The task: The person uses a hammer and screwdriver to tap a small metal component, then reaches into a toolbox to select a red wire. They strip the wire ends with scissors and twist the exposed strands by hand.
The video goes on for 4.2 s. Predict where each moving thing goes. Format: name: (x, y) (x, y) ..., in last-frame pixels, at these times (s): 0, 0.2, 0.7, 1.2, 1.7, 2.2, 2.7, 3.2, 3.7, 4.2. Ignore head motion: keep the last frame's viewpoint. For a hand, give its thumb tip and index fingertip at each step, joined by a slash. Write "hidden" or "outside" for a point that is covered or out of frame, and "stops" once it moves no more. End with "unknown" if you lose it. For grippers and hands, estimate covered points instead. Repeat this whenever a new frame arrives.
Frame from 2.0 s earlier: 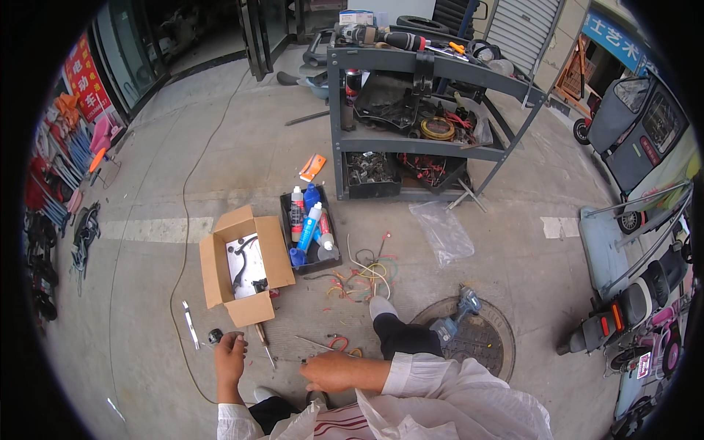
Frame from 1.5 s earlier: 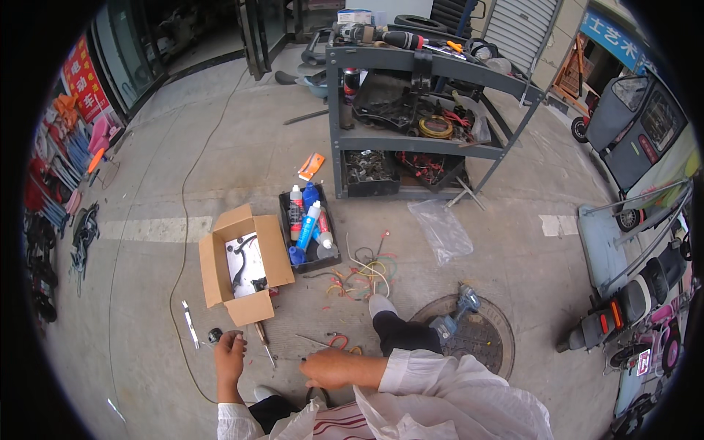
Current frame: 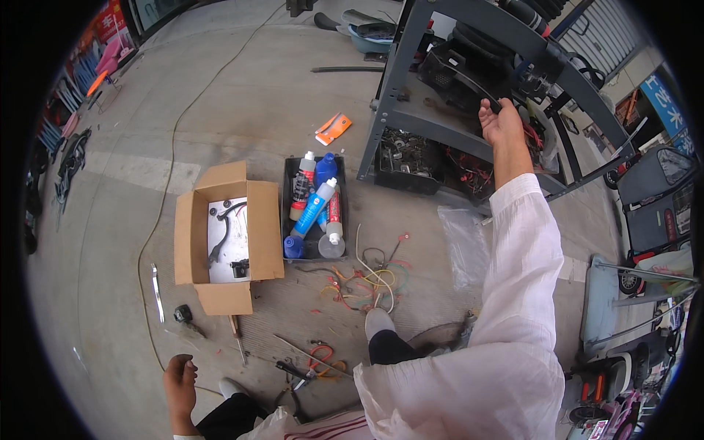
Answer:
black plastic tool tray: (456, 75) (467, 130) (449, 278) (439, 292) stops
perforated flat metal bar: hidden hidden (471, 294) (449, 303) (450, 295) stops
silver open-end wrench: hidden hidden (487, 306) (461, 308) stops
left hand: (190, 364)/(192, 361) (192, 363)/(194, 358) (211, 378)/(213, 372) (215, 372)/(218, 368) (221, 378)/(222, 373) (222, 379)/(220, 372) (225, 379)/(224, 372) stops
right hand: (498, 103)/(492, 103) (501, 181)/(491, 176) (457, 338)/(459, 327) (450, 338)/(455, 336) (428, 315)/(439, 316) (436, 302)/(443, 301) (451, 291)/(449, 290) (434, 321)/(435, 320) (433, 310)/(432, 309) (423, 318)/(423, 318)

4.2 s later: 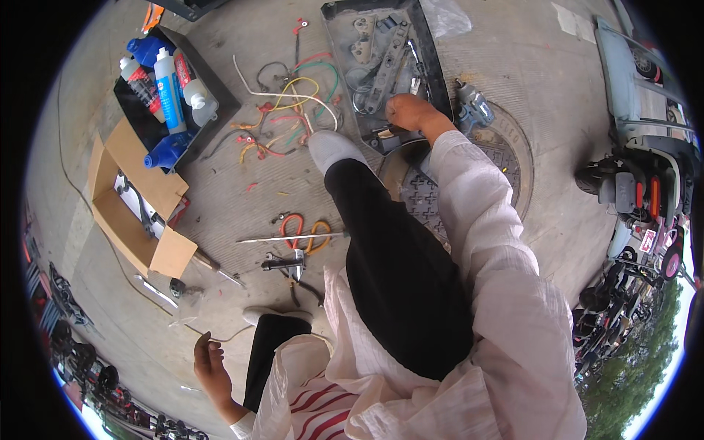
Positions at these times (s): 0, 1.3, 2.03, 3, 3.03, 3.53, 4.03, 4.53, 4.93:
perforated flat metal bar: (386, 67) (386, 67) (386, 67) (386, 67) (386, 67) (386, 67) (386, 67) (386, 67) (401, 51)
small silver bolt: hidden (388, 97) (380, 107) (405, 108) (406, 110) (380, 113) outside hidden hidden
left hand: (212, 344)/(210, 335) (217, 344)/(215, 334) (217, 345)/(214, 334) (223, 346)/(218, 336) (222, 344)/(217, 335) (224, 348)/(217, 338) (225, 352)/(217, 340) (226, 348)/(220, 337) (225, 345)/(220, 334)
right hand: (392, 114)/(393, 113) (398, 80)/(374, 83) (380, 113)/(377, 101) (409, 88)/(407, 92) (412, 89)/(410, 92) (376, 94)/(372, 94) outside (424, 83)/(418, 93) (382, 95)/(397, 93)

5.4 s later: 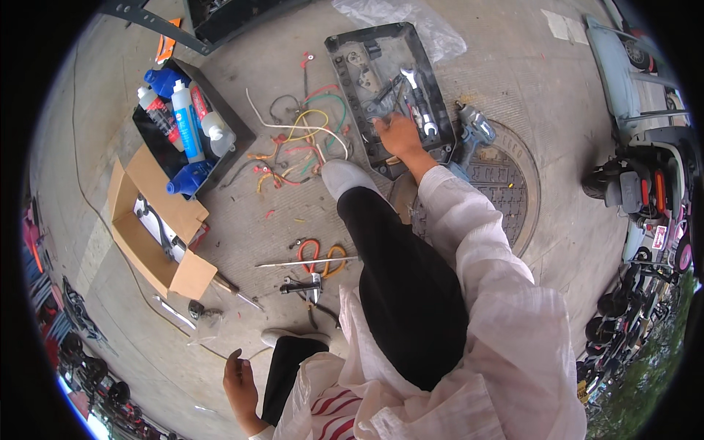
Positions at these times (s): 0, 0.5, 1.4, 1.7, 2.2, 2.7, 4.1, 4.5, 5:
small plastic bag of parts: (209, 321) (209, 321) (209, 321) (209, 321) (209, 321) (209, 321) (204, 325) (209, 327) (228, 339)
thin clear plastic strip: hidden hidden hidden hidden hidden hidden (193, 337) (194, 340) (220, 360)
left hand: (244, 363)/(240, 352) (243, 359)/(239, 349) (243, 363)/(240, 352) (243, 363)/(239, 352) (244, 363)/(239, 352) (248, 362)/(238, 350) (208, 336)/(205, 334) (209, 347)/(206, 343) (227, 364)/(227, 364)
right hand: (377, 124)/(391, 121) (393, 114)/(401, 113) (410, 120)/(412, 125) (410, 117)/(413, 127) (463, 99)/(441, 104) (438, 103)/(422, 101) (200, 339)/(199, 333) (183, 332)/(186, 323) (356, 189)/(356, 190)

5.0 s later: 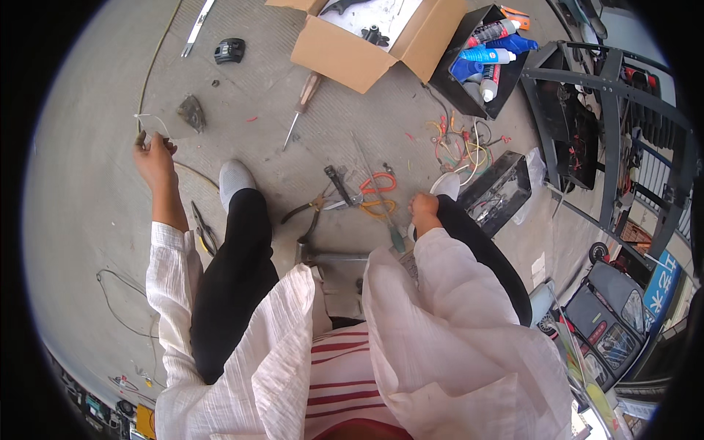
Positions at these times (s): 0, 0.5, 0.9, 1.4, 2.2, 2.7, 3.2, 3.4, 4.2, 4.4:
short red wire: hidden hidden (429, 151) (415, 149) (462, 264) (447, 247) (455, 252) (460, 253) (469, 277) (480, 286)
strip of black tape: hidden hidden hidden hidden hidden hidden (479, 276) (494, 266) (495, 284) (509, 292)
thin clear plastic strip: (152, 119) (145, 137) stops
left hand: (158, 133)/(148, 132) (158, 152)/(143, 148) (110, 176)/(101, 155) outside/(138, 433) (476, 302)/(485, 282) (469, 278)/(474, 252) (455, 240)/(458, 219) (464, 257)/(459, 231) (474, 293)/(471, 287) (488, 307)/(480, 311)
right hand: (414, 191)/(413, 190) (383, 192)/(385, 193) (422, 167)/(429, 159) (414, 164)/(418, 163) (461, 288)/(461, 270) (458, 282)/(436, 282) (488, 302)/(474, 282) (494, 285)/(490, 266) (503, 300)/(504, 289) (515, 290)/(523, 286)

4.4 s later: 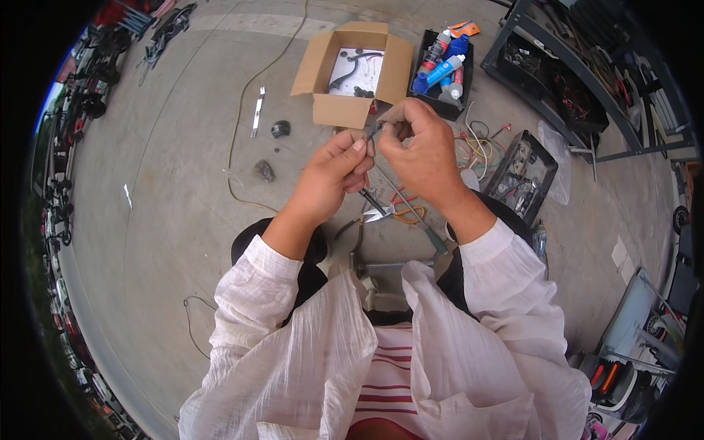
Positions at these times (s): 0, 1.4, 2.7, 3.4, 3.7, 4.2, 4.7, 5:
short red wire: (367, 142) (341, 146) (358, 151) (353, 151) (353, 152) (355, 154) stops
strip of black tape: (374, 129) (343, 133) (356, 139) (349, 136) (351, 137) (354, 141) stops
left hand: (362, 140)/(370, 153) (336, 146)/(350, 152) (355, 151)/(366, 155) (346, 147)/(359, 159) (349, 149)/(362, 156) (354, 154)/(366, 159) (350, 149)/(366, 153) (350, 152)/(366, 161)
right hand: (385, 130)/(392, 126) (371, 143)/(363, 136) (364, 146)/(363, 147) (364, 143)/(360, 142) (362, 144)/(360, 145) (363, 151)/(359, 151) (362, 147)/(357, 143) (366, 142)/(360, 141)

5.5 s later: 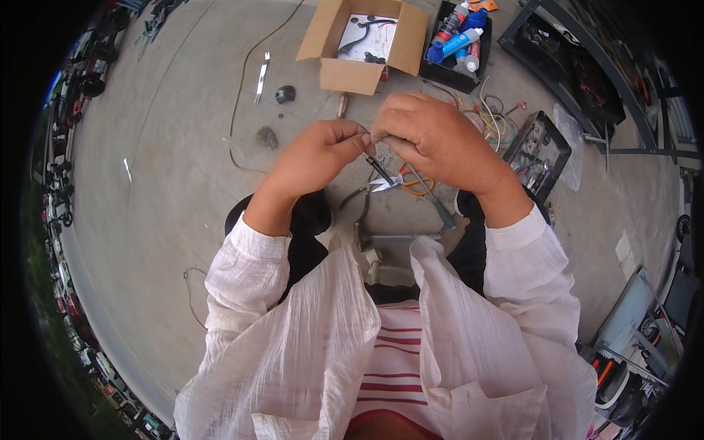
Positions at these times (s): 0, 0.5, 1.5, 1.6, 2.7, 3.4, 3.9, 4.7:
short red wire: (368, 139) (362, 109) (356, 110) (360, 114) (334, 113) (379, 125) (381, 126) (389, 122)
strip of black tape: (374, 100) (375, 100) (386, 98) (394, 95) hidden hidden hidden hidden
left hand: (367, 139)/(370, 155) (357, 106)/(371, 119) (359, 115)/(351, 126) (360, 119)/(352, 131) (333, 101)/(343, 109) (376, 134)/(382, 140) (371, 134)/(365, 130) (383, 130)/(375, 125)
right hand: (391, 141)/(387, 137) (388, 110)/(383, 97) (415, 99)/(404, 89) (421, 95)/(409, 84) (404, 181)/(395, 167) (396, 118)/(405, 114) (395, 112)/(405, 127) (402, 108)/(404, 131)

